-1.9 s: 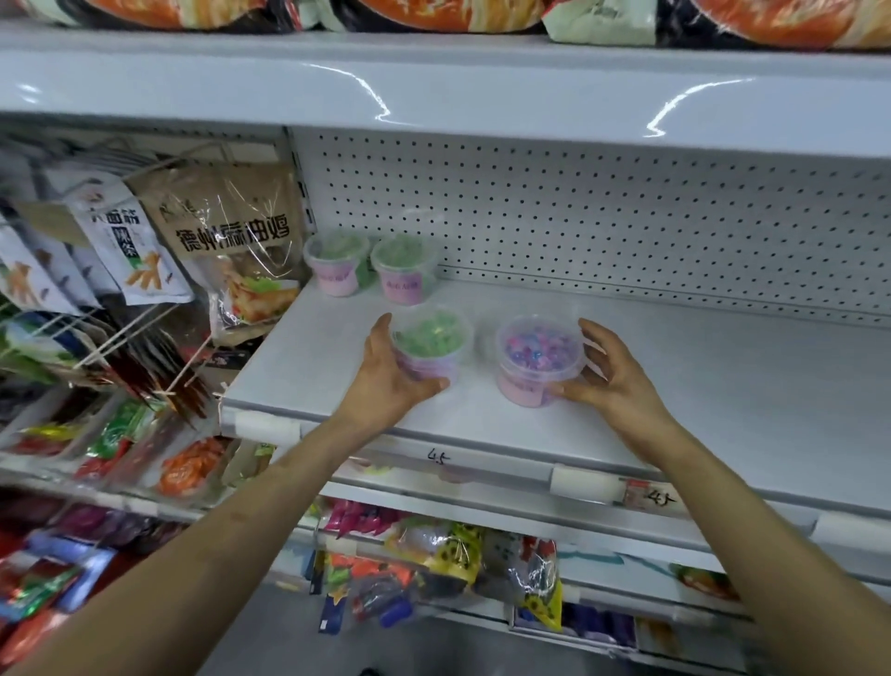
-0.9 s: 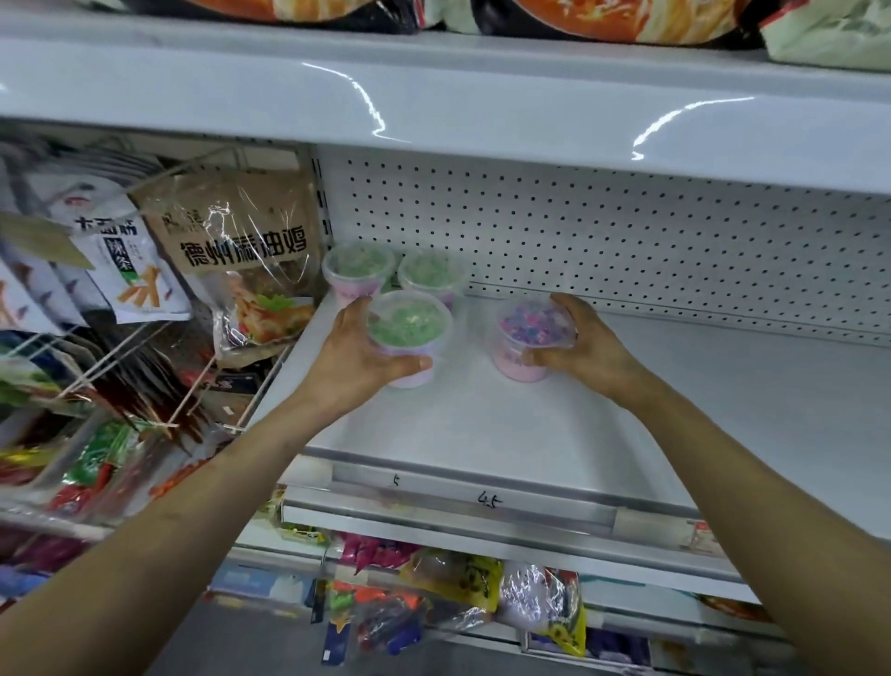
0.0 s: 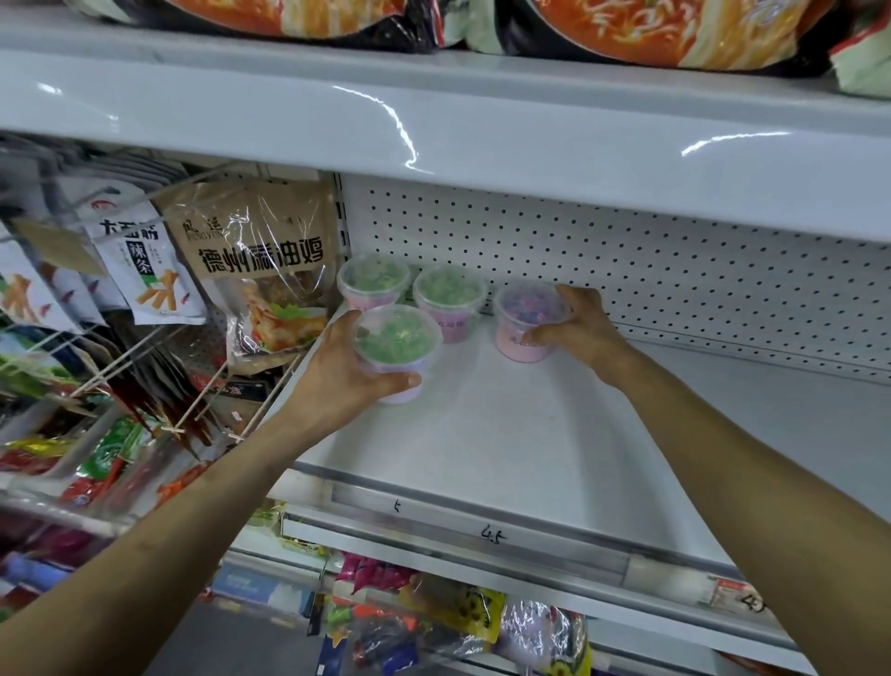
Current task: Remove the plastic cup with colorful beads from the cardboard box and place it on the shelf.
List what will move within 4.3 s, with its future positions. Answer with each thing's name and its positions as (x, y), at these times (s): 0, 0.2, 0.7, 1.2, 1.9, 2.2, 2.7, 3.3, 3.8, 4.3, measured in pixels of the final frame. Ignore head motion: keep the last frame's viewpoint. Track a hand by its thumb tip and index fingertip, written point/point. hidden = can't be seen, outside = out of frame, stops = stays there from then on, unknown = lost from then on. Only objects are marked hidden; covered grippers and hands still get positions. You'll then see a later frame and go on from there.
plastic cup of green beads: (398, 351) (394, 349) (418, 361) (556, 402) (615, 402) (618, 374) (614, 346) (616, 339) (615, 331) (640, 331)
plastic cup of pink and blue beads: (528, 319) (528, 316) (535, 319) (553, 322) stops
left hand: (421, 378)/(385, 313) (418, 378)/(376, 312) (439, 392)/(400, 323) (578, 433)/(538, 369) (550, 412)/(544, 353) (525, 355)/(521, 318) (509, 329)/(520, 319) (517, 329)/(521, 320) (521, 328)/(521, 316) (625, 405)/(638, 362)
right hand: (520, 350)/(538, 309) (521, 347)/(537, 311) (531, 350)/(552, 312) (576, 420)/(588, 376) (604, 430)/(631, 365) (609, 402)/(624, 359) (603, 366)/(622, 335) (597, 354)/(634, 337) (599, 346)/(650, 324) (673, 410)/(726, 375)

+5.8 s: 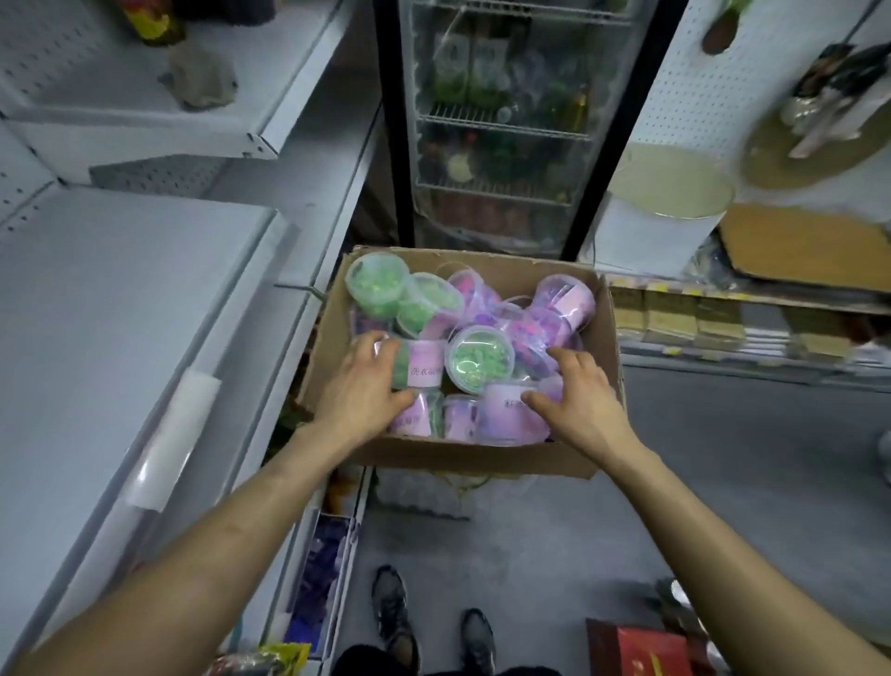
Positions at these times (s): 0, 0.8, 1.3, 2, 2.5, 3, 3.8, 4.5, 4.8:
plastic cup of green beads: (415, 362) (417, 361) (416, 363) (394, 356) (381, 345) (368, 339) (395, 318) stops
plastic cup of green beads: (479, 358) (468, 351) (463, 354) (458, 354) (456, 348) (456, 348) (495, 279) (499, 288) (499, 288)
left hand: (415, 393)/(397, 341) (432, 368)/(387, 337) (435, 367)/(387, 343) (407, 368)/(371, 331) (395, 357)/(353, 312) (383, 354)/(337, 307) (410, 328)/(367, 285) (411, 329)/(366, 287) (405, 335)/(362, 290)
right hand: (525, 397)/(549, 355) (467, 380)/(476, 324) (450, 394)/(471, 314) (452, 386)/(472, 326) (449, 382)/(471, 321) (443, 383)/(464, 313) (477, 286)/(507, 253) (483, 300)/(509, 262) (496, 315)/(511, 262)

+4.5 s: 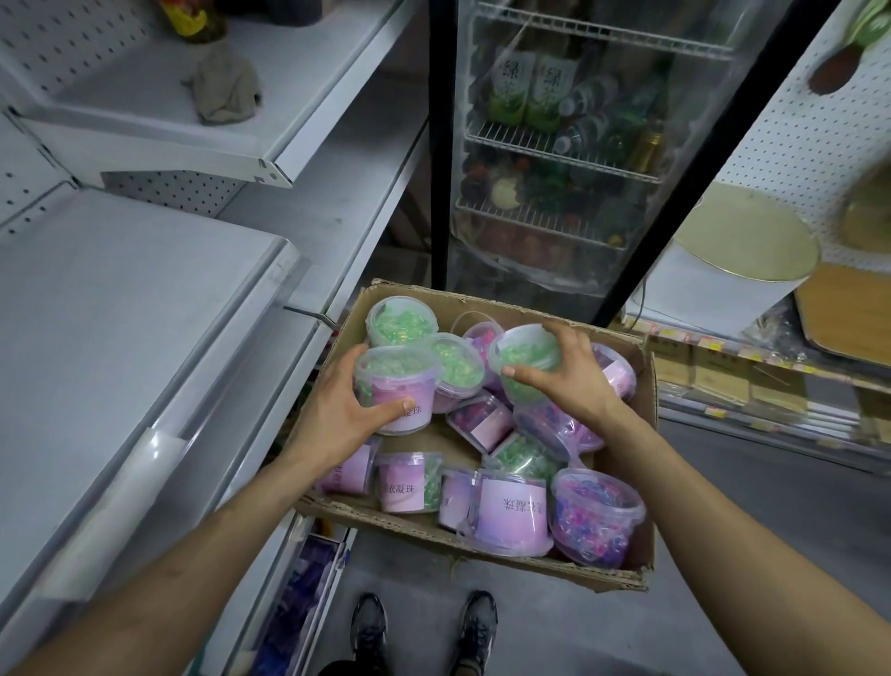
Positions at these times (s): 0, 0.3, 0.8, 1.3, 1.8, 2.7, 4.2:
plastic cup of green beads: (398, 387) (393, 388) (369, 392) (258, 449) outside hidden outside
plastic cup of green beads: (525, 362) (525, 361) (527, 346) (418, 353) outside outside outside
left hand: (412, 403)/(372, 341) (405, 405)/(366, 343) (382, 407)/(342, 357) (280, 472)/(197, 410) outside unknown
right hand: (504, 373)/(544, 327) (517, 389)/(546, 325) (528, 356)/(545, 312) (419, 377)/(426, 293) outside outside outside

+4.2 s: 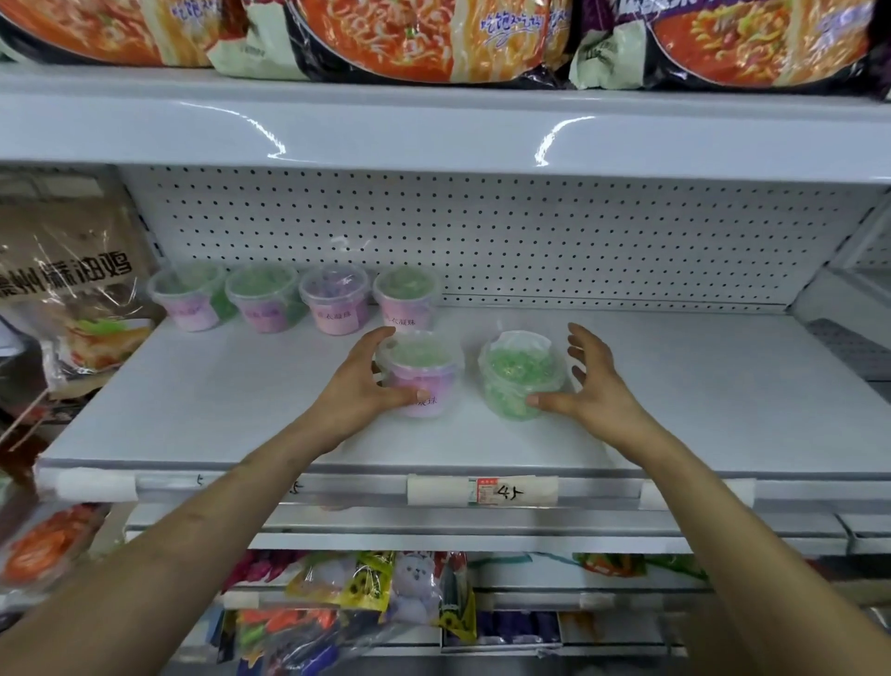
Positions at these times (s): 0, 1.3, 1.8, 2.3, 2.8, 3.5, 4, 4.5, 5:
plastic cup of green beads: (420, 372) (425, 353) (391, 342) (382, 343) (453, 360) (566, 365) (573, 359) (562, 322) (561, 304)
plastic cup of green beads: (521, 374) (517, 344) (492, 313) (481, 302) stops
left hand: (428, 396)/(399, 331) (434, 383)/(406, 318) (404, 374)/(373, 305) (398, 373)/(366, 306) (462, 386)/(435, 326) (576, 397)/(523, 333) (559, 388)/(532, 337) (503, 355)/(479, 302) (495, 353)/(470, 304)
right hand: (526, 401)/(566, 328) (509, 361)/(537, 304) (483, 325)/(508, 281) (469, 316)/(494, 275) (498, 352)/(508, 315) (576, 391)/(584, 333) (573, 384)/(592, 330) (555, 342)/(566, 301) (558, 325)/(565, 285)

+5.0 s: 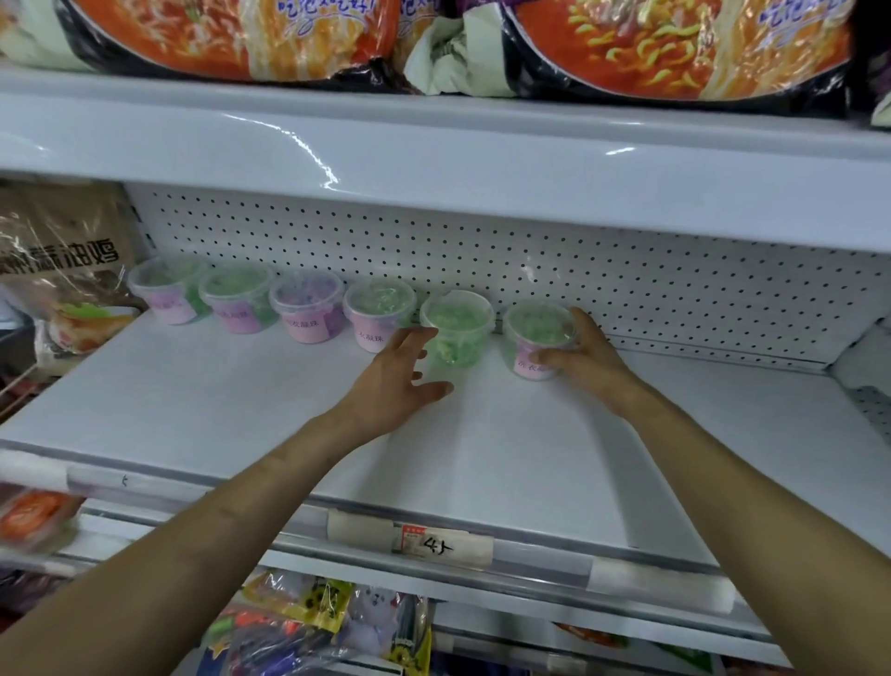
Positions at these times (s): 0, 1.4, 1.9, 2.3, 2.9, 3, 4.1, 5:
left hand: (449, 386)/(433, 329) (477, 344)/(475, 312) (472, 342)/(476, 312) (455, 344)/(472, 320) (461, 340)/(472, 315) (446, 338)/(464, 316) (453, 341)/(460, 315) (448, 343)/(454, 313)

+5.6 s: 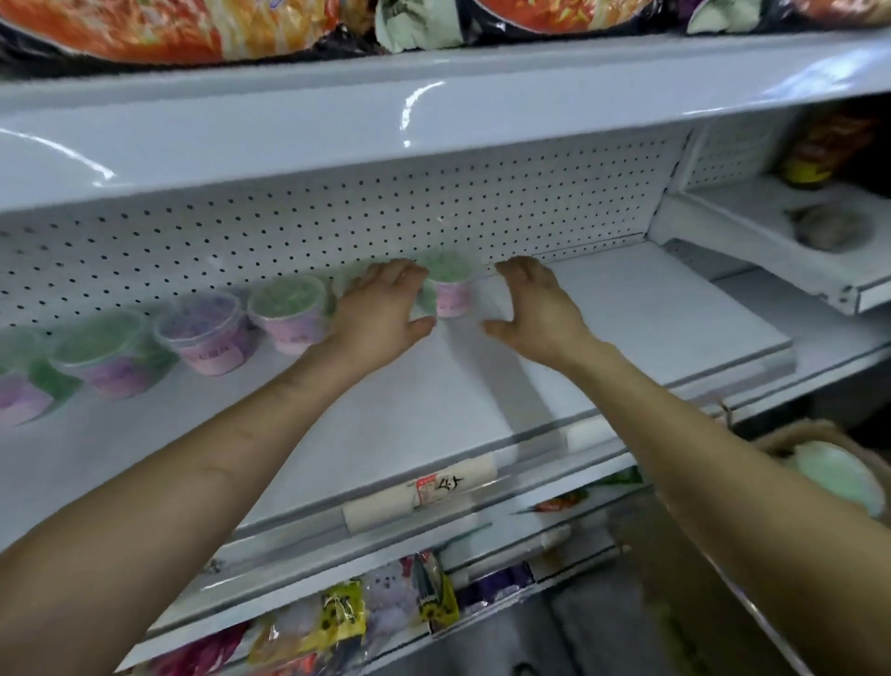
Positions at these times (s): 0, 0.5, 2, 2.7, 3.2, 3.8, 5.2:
plastic cup of green beads: (840, 477) (840, 477) (837, 470) (861, 454) (763, 357) (470, 335) (482, 319)
plastic cup of pink and blue beads: hidden outside outside outside outside (577, 328) (560, 283)
left hand: (427, 325)/(420, 277) (712, 474)/(731, 404) (839, 509)/(845, 445) (870, 492)/(873, 420) (783, 379)/(762, 296) (490, 357)/(462, 283) (504, 340)/(444, 286)
right hand: (483, 325)/(505, 266) (764, 504)/(808, 447) (875, 559)/outside outside (877, 420)/outside (553, 346)/(584, 277) (533, 312)/(544, 263)

